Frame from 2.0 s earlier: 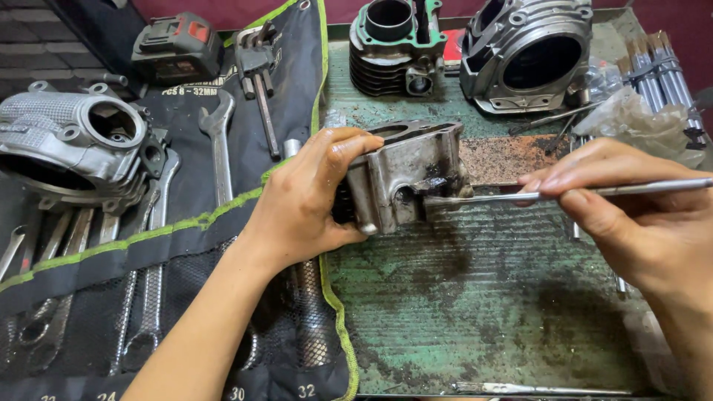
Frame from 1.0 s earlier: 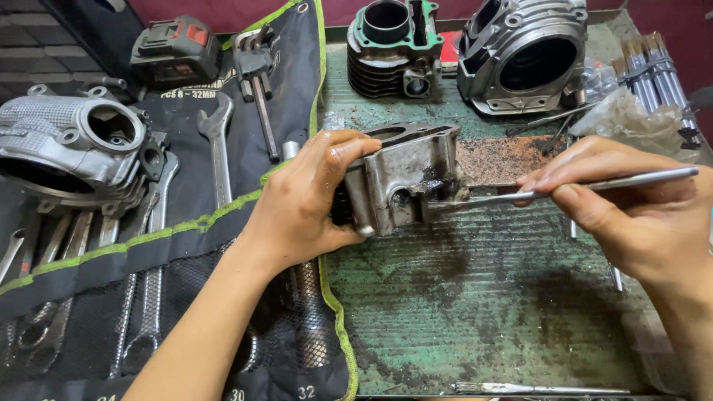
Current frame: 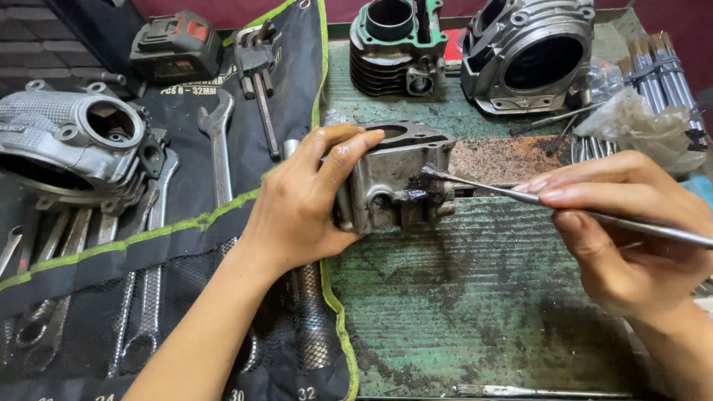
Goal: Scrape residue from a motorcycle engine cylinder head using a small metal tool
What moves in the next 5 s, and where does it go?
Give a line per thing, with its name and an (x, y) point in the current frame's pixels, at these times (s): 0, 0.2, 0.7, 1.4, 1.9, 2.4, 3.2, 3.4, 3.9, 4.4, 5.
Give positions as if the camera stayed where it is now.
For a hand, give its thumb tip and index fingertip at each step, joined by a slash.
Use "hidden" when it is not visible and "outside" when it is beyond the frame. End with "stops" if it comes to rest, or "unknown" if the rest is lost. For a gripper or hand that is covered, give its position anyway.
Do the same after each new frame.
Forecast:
thin silver brush-tipped tool: (568, 207) (540, 213) (563, 208) (564, 224) (567, 212) (567, 210) (566, 206) (560, 227) (559, 239) (558, 240) (555, 247)
left hand: (362, 208)/(376, 133) (358, 209)/(376, 134) (369, 206)/(380, 136) (365, 209)/(380, 136) (368, 209)/(381, 136) (368, 206)/(381, 135) (362, 207)/(381, 135) (366, 202)/(384, 138) (379, 205)/(401, 146) stops
right hand: (565, 209)/(550, 195) (539, 220)/(529, 207) (568, 217)/(553, 202) (559, 226)/(546, 218) (569, 217)/(552, 207) (568, 216)/(555, 205) (576, 211)/(556, 201) (548, 229)/(532, 222) (555, 247)/(543, 240) (552, 249)/(537, 237) (553, 259)/(537, 244)

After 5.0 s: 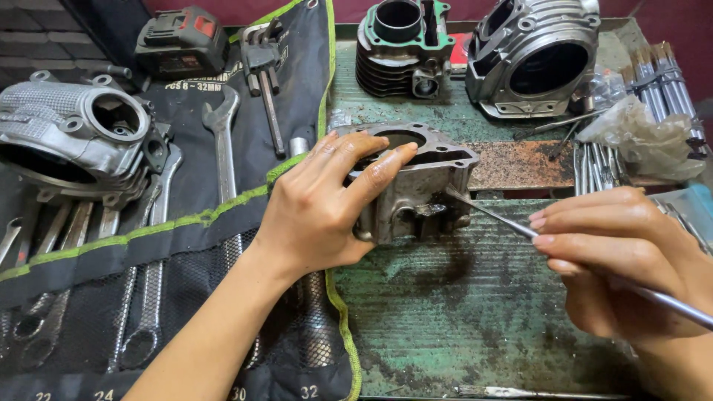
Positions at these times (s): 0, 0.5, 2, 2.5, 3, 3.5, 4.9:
right hand: (560, 262)/(544, 246) (555, 261)/(537, 245) (553, 255)/(534, 237) (558, 253)/(538, 236) (559, 252)/(539, 235) (559, 246)/(544, 231) (550, 265)/(532, 248)

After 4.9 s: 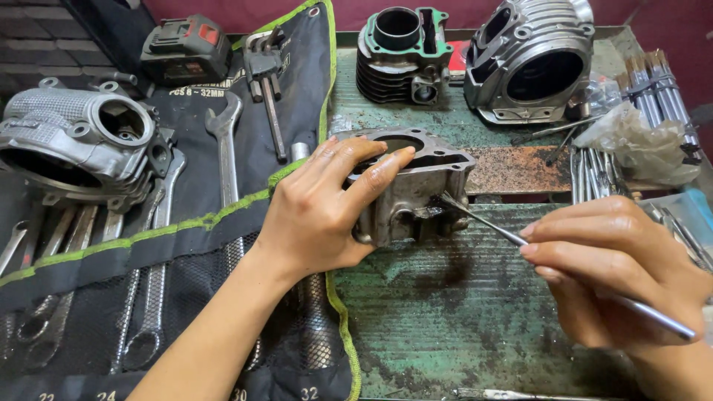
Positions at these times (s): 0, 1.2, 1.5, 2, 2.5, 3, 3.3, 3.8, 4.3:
grimy grey engine cylinder head: (408, 186) (407, 187) (406, 187) (402, 185) (392, 179) stops
thin silver brush-tipped tool: (551, 258) (552, 258) (550, 261) (589, 237) (584, 179) (586, 170) (582, 166) (582, 179) (579, 166)
left hand: (388, 211)/(408, 152) (389, 210)/(408, 153) (380, 210)/(407, 152) (370, 205)/(399, 148) (359, 208)/(378, 143) (350, 212)/(384, 141) stops
right hand: (544, 267)/(526, 251) (548, 269)/(531, 251) (546, 268)/(528, 254) (620, 252)/(590, 250) (619, 178)/(578, 171) (610, 164)/(594, 162) (591, 158)/(576, 160) (594, 166)/(573, 173) (602, 159)/(573, 160)

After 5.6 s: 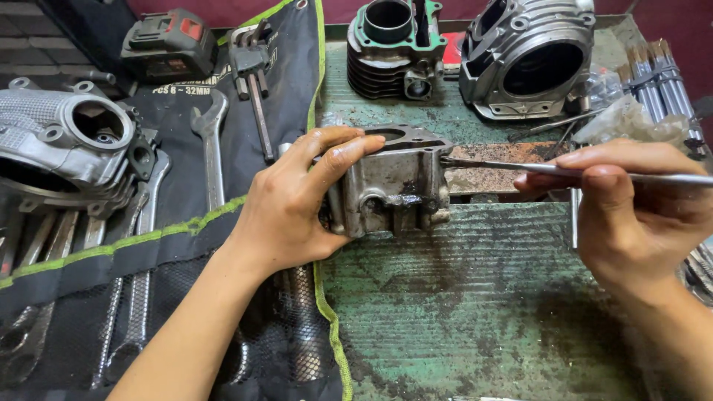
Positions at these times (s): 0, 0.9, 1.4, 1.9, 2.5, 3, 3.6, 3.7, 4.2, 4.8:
thin silver brush-tipped tool: (579, 174) (591, 179) (573, 234) (568, 251) (568, 268) (559, 255) (583, 203) (574, 207) (581, 198) (582, 198)
right hand: (597, 165)/(566, 172) (627, 172)/(595, 174) (567, 233)/(544, 223) (566, 256)/(537, 239) (553, 271)/(530, 252) (553, 257)/(535, 246) (595, 208)/(577, 200) (583, 209)/(560, 204) (608, 199)/(575, 196) (612, 203)/(578, 201)

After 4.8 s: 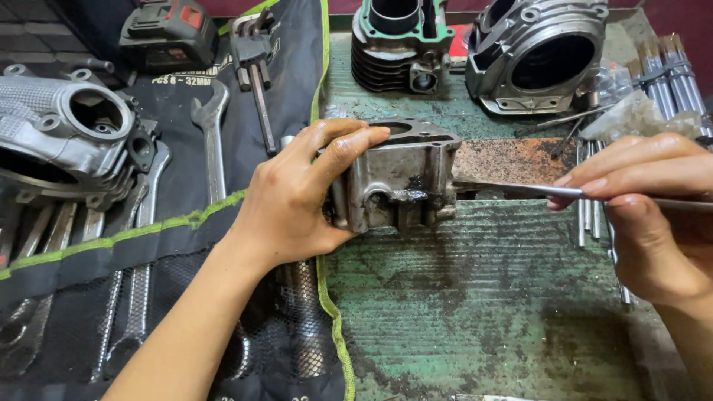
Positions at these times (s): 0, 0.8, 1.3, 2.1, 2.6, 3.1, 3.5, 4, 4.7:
thin silver brush-tipped tool: (596, 195) (579, 211) (575, 211) (594, 195) (581, 208) (589, 189) (576, 213) (574, 211) (596, 174)
right hand: (628, 201)/(591, 198) (603, 216)/(573, 207) (604, 216)/(569, 209) (644, 196)/(604, 195) (604, 210)/(574, 205) (625, 190)/(587, 186) (599, 216)/(567, 210) (611, 216)/(575, 209) (634, 181)/(603, 167)

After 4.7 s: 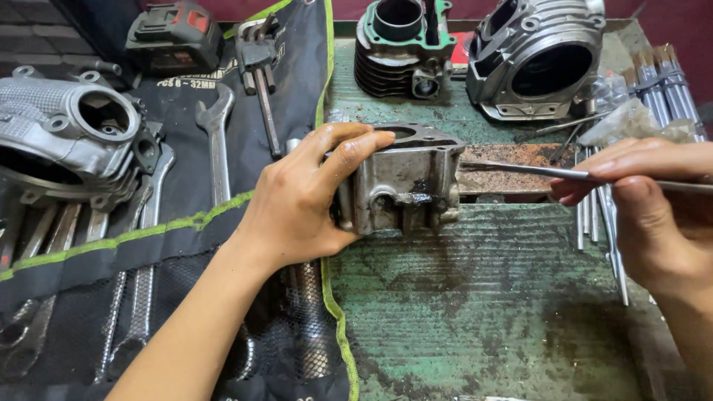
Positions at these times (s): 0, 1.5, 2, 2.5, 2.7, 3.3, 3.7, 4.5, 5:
thin silver brush-tipped tool: (596, 178) (572, 205) (575, 206) (575, 199) (592, 180) (563, 239) (570, 234) (549, 256) (556, 253)
left hand: (355, 213)/(386, 136) (363, 210)/(384, 136) stops
right hand: (633, 185)/(603, 172) (598, 207)/(572, 199) (603, 210)/(576, 200) (616, 195)/(582, 193) (625, 185)/(586, 179) (574, 251)/(546, 233) (588, 247)/(557, 232) (544, 270)/(511, 251) (544, 262)/(512, 244)

